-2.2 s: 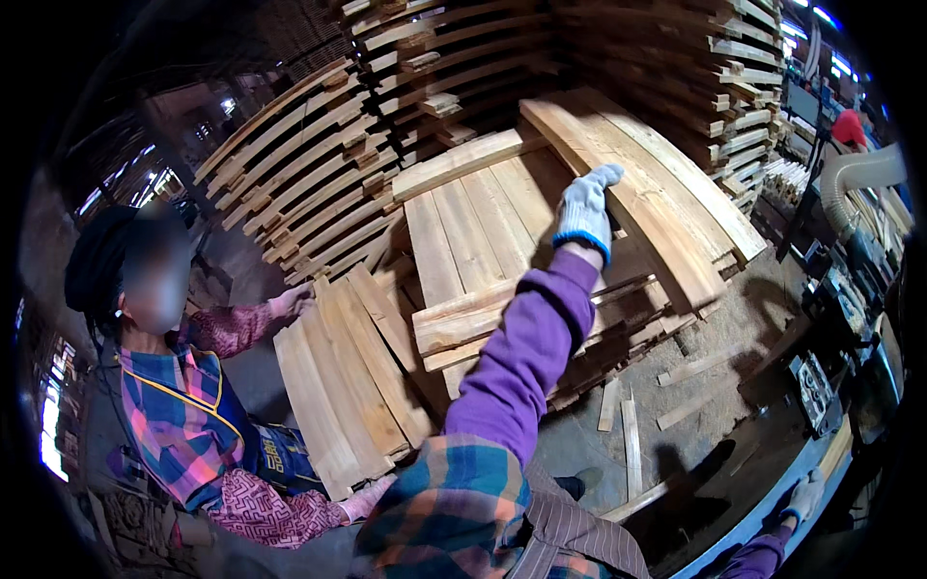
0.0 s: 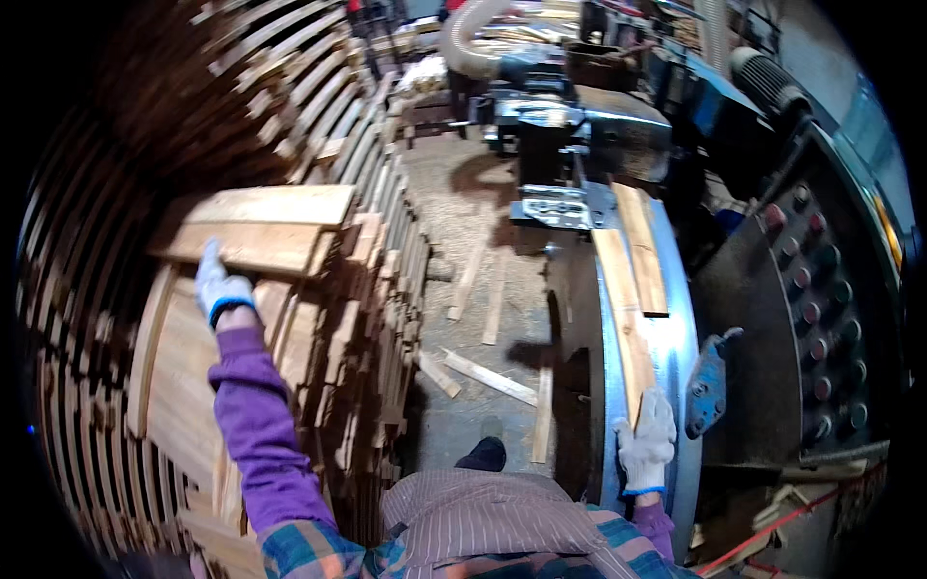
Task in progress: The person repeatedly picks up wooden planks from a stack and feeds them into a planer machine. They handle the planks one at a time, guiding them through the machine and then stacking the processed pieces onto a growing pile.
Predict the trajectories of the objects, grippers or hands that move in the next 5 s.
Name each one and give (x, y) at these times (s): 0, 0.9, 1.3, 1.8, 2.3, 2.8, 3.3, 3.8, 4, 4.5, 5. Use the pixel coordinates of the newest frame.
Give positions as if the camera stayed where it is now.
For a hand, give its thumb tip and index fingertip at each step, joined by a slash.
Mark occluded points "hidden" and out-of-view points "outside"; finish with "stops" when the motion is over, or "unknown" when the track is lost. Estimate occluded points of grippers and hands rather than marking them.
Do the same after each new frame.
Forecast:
light wooden plank: (236, 246) (639, 221) (628, 213) hidden hidden hidden hidden hidden hidden hidden hidden
light wooden plank: hidden (534, 291) (499, 279) (624, 355) (654, 250) (619, 249) hidden hidden hidden hidden hidden
light wooden plank: hidden (248, 229) (248, 229) (248, 229) (249, 215) (249, 239) (623, 389) (650, 236) (645, 265) (645, 265) hidden
light wooden plank: hidden hidden hidden hidden (256, 226) (254, 246) (592, 376) (560, 316) (541, 293) (624, 388) hidden
light wooden plank: hidden hidden hidden hidden hidden hidden hidden (280, 186) (280, 186) (280, 186) (658, 242)
left hand: (219, 245)/(218, 231) (563, 341)/(563, 345) (537, 307)/(540, 318) (522, 297)/(521, 258) (237, 207)/(237, 228) (292, 264)/(308, 238) (617, 389)/(613, 377) (588, 348)/(569, 319) (585, 333)/(568, 317) (263, 207)/(283, 182) (567, 344)/(573, 342)
right hand: (626, 427)/(650, 395) (632, 278)/(639, 256) (604, 263)/(601, 240) (615, 481)/(643, 447) (644, 335)/(657, 310) (535, 293)/(534, 237) (599, 502)/(638, 465) (649, 291)/(656, 275) (600, 370)/(611, 330) (604, 506)/(633, 471) (627, 301)/(650, 277)

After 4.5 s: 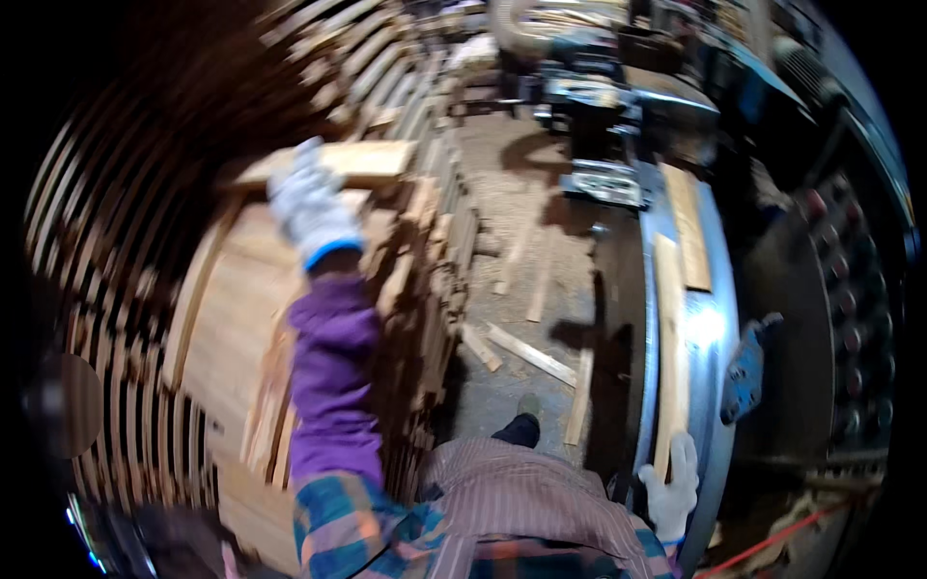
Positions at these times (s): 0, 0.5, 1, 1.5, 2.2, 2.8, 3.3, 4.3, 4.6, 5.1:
light wooden plank: (330, 162) (697, 213) (679, 199) (661, 184) hidden hidden hidden hidden hidden hidden
light wooden plank: hidden (601, 280) (600, 284) (563, 248) (707, 296) (701, 210) hidden hidden hidden hidden
light wooden plank: hidden (327, 154) (327, 154) (327, 154) (327, 154) (364, 145) (695, 355) (709, 207) hidden hidden
light wooden plank: hidden hidden hidden hidden hidden (364, 159) (657, 340) (679, 347) (700, 296) (721, 223)
reddish wooden plank: (278, 369) (278, 369) (278, 369) (278, 369) (278, 369) (278, 369) (278, 369) (278, 369) (278, 369) (307, 318)
light wooden plank: (302, 361) (302, 361) (302, 361) (302, 361) (302, 361) (302, 361) (302, 361) (302, 361) (320, 339) (367, 289)
left hand: (325, 166)/(344, 143) (618, 303)/(622, 303) (624, 317)/(629, 319) (577, 267)/(586, 274) (530, 210)/(499, 184) (341, 144)/(355, 135) (676, 363)/(668, 338) (607, 364)/(581, 280) (354, 322)/(306, 257) (402, 239)/(375, 184)
right hand: (650, 472)/(679, 436) (670, 269)/(691, 246) (663, 249)/(670, 237) (645, 246)/(644, 218) (691, 396)/(703, 379) (658, 219)/(653, 203) (643, 470)/(686, 436) (637, 492)/(679, 449) (680, 427)/(704, 402) (694, 257)/(707, 240)

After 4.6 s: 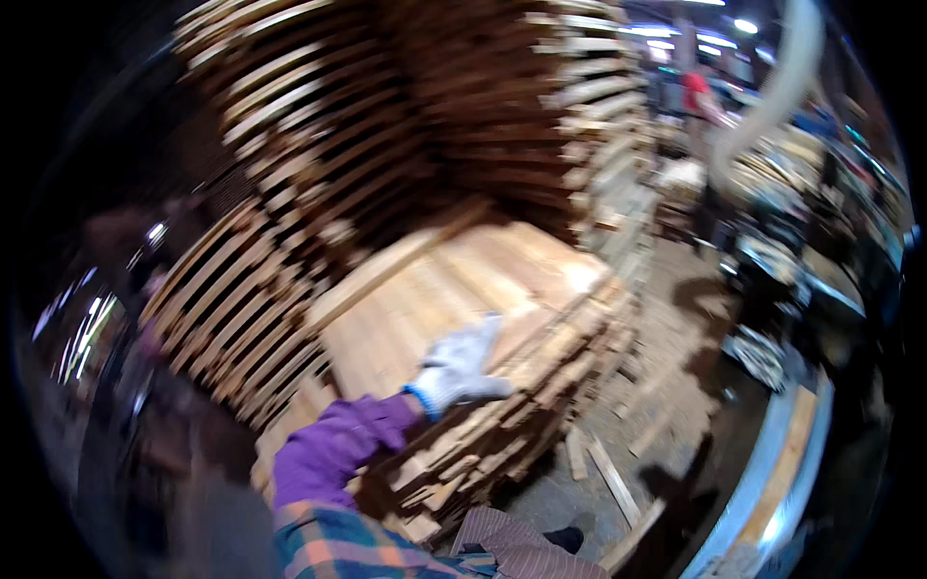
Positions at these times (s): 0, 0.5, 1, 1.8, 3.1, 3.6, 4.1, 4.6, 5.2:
light wooden plank: (782, 463) (823, 399) hidden hidden hidden hidden hidden hidden hidden
reddish wooden plank: (485, 355) (572, 347) (718, 499) (726, 389) hidden hidden hidden hidden hidden
light wooden plank: (521, 369) (578, 358) (744, 495) (801, 391) hidden hidden hidden hidden hidden
light wooden plank: (391, 261) (391, 261) (391, 261) (391, 261) (427, 247) (720, 393) (794, 445) (782, 381) hidden
light wooden plank: hidden hidden hidden hidden (432, 256) (707, 387) (705, 457) (700, 383) (734, 537)
left hand: (510, 379)/(493, 307) (601, 336)/(583, 277) (739, 486)/(739, 476) (737, 402)/(741, 404) (432, 277)/(401, 276) (697, 423)/(703, 416) (714, 465)/(713, 469) (721, 405)/(716, 406) (760, 508)/(757, 483)
right hand: (713, 576)/(743, 560) (791, 427)/(807, 413) outside (711, 502)/(732, 472) (720, 386)/(727, 362) (665, 550)/(709, 512) (752, 522)/(768, 508) (703, 494)/(726, 456) outside

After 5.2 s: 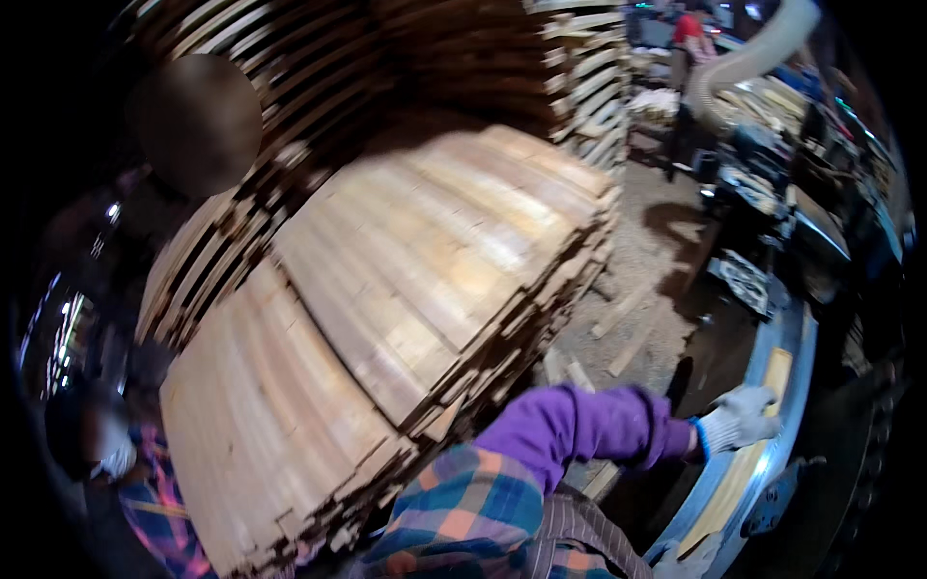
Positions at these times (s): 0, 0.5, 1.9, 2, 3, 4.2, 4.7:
light wooden plank: (746, 456) (795, 328) hidden hidden hidden hidden hidden
light wooden plank: hidden hidden (752, 453) (741, 456) (792, 330) hidden hidden
light wooden plank: hidden hidden (728, 446) (724, 434) (721, 338) (807, 368) hidden
left hand: (773, 424)/(764, 402) (497, 204)/(455, 166) (724, 477)/(727, 469) (722, 466)/(723, 460) (724, 392)/(714, 387) (204, 444)/(204, 452) (209, 446)/(207, 442)
right hand: (690, 541)/(724, 532) (776, 351)/(784, 341) (668, 545)/(713, 530) (669, 539)/(710, 527) (768, 369)/(776, 356) (778, 387)/(786, 379) (769, 389)/(773, 380)

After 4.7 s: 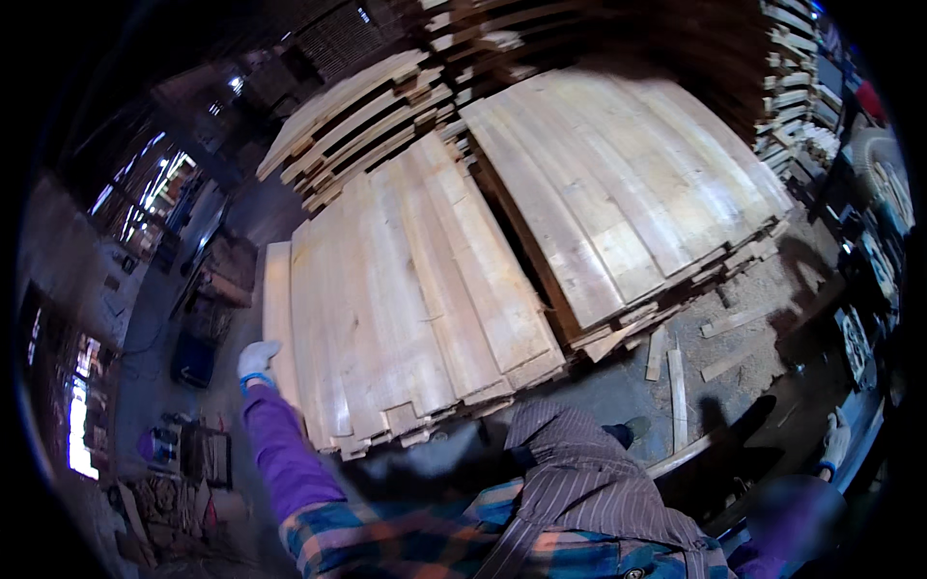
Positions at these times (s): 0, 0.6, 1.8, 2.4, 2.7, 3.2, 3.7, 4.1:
light wooden plank: (278, 321) (801, 162) (888, 402) hidden hidden hidden hidden hidden
light wooden plank: hidden hidden (818, 475) (865, 423) (886, 401) hidden hidden hidden
light wooden plank: hidden hidden (738, 138) (723, 142) (860, 121) (888, 425) (847, 454) (877, 409)
light wooden plank: hidden hidden hidden hidden hidden (859, 410) (787, 455) (824, 393)
left hand: (277, 341)/(276, 337) (746, 183)/(762, 186) (823, 460)/(820, 441) (716, 144)/(714, 141) (837, 102)/(836, 97) (893, 377)/(887, 390) (825, 446)/(815, 446) (845, 388)/(839, 389)
right hand: (835, 420)/(840, 413) (765, 383)/(827, 319) (722, 552)/(754, 547) (823, 463)/(836, 458) (848, 360)/(861, 344) (771, 521)/(798, 511) (757, 522)/(783, 513) (816, 448)/(830, 439)

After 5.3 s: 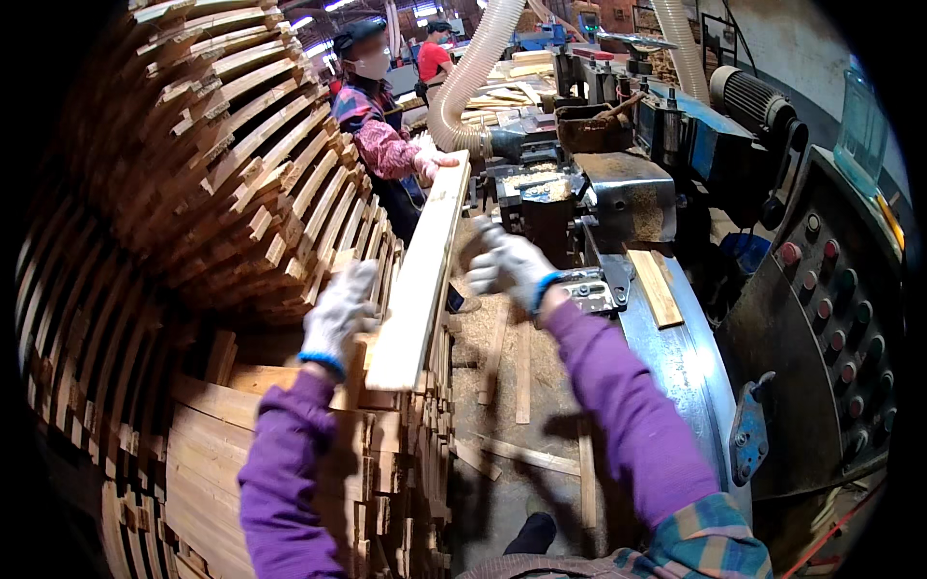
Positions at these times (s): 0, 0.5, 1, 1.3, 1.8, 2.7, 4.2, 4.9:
pale knotted wooden plank: (423, 268) (593, 363) (673, 461) (680, 440) (659, 300) hidden hidden hidden
light wooden plank: hidden (574, 366) (648, 447) (634, 452) (607, 450) (654, 322) hidden hidden
light wooden plank: (268, 413) (268, 413) (268, 413) (268, 413) (268, 413) (263, 427) (696, 456) (641, 307)
light wooden plank: hidden hidden hidden hidden hidden hidden (633, 466) (584, 414)
left hand: (370, 274)/(363, 272) (550, 334)/(585, 328) (673, 450)/(662, 433) (643, 443)/(650, 427) (615, 426)/(614, 428) (285, 397)/(276, 407) (647, 413)/(641, 423) (587, 412)/(606, 406)
right hand: (483, 239)/(477, 237) (617, 387)/(596, 361) outside/(690, 537) (670, 562)/(693, 535) (660, 362)/(665, 350) (667, 400)/(671, 384) (669, 552)/(705, 521) (623, 462)/(634, 411)

